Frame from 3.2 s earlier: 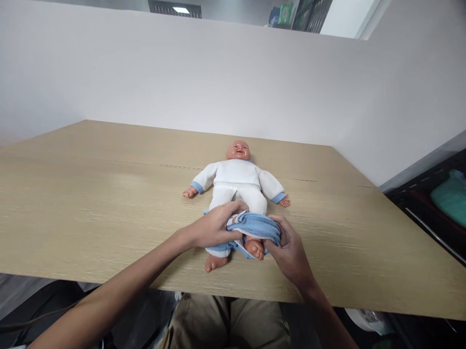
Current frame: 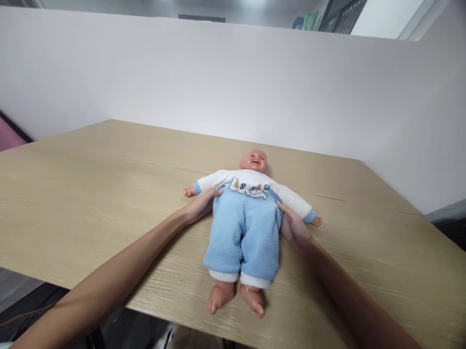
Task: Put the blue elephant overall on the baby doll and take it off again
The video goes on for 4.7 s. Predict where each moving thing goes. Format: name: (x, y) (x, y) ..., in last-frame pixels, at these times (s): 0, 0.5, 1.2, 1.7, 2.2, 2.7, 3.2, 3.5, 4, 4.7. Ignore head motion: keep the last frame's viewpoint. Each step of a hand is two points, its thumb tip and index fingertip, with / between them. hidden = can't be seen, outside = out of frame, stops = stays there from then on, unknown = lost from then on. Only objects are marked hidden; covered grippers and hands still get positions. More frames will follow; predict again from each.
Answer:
left hand: (224, 193)/(229, 193) (219, 205)/(224, 204) (222, 193)/(224, 196) (224, 187)/(221, 191) (224, 188)/(222, 194) (225, 187)/(228, 185) (224, 184)/(230, 182) (224, 183)/(229, 183) (221, 183)/(223, 183) (219, 185)/(220, 184)
right hand: (277, 201)/(268, 197) (273, 217)/(268, 213) (276, 206)/(268, 199) (278, 208)/(278, 212) (275, 202)/(275, 211) (276, 198)/(271, 193) (277, 198)/(272, 197) (278, 199)/(274, 202) (272, 179)/(271, 186) (216, 179)/(211, 175)

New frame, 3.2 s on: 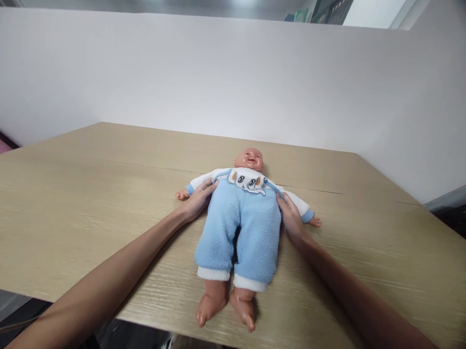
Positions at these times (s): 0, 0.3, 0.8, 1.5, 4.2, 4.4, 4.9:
left hand: (220, 182)/(226, 180) (220, 181)/(226, 181) (217, 181)/(219, 181) (214, 183)/(216, 182) unknown
right hand: (276, 194)/(270, 194) (277, 195)/(273, 198) (270, 174)/(268, 182) (212, 178)/(207, 174) (243, 174)/(246, 174) (240, 175)/(245, 176) (278, 197)/(285, 189)

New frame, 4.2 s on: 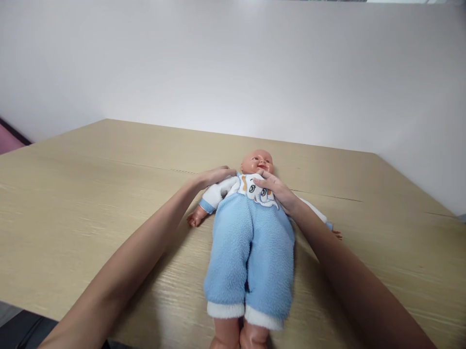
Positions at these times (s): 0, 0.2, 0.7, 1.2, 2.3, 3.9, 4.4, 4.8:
right hand: (253, 181)/(255, 179) (249, 181)/(254, 182) (290, 205)/(298, 196) (320, 227)/(327, 212) (304, 195)/(298, 202) unknown

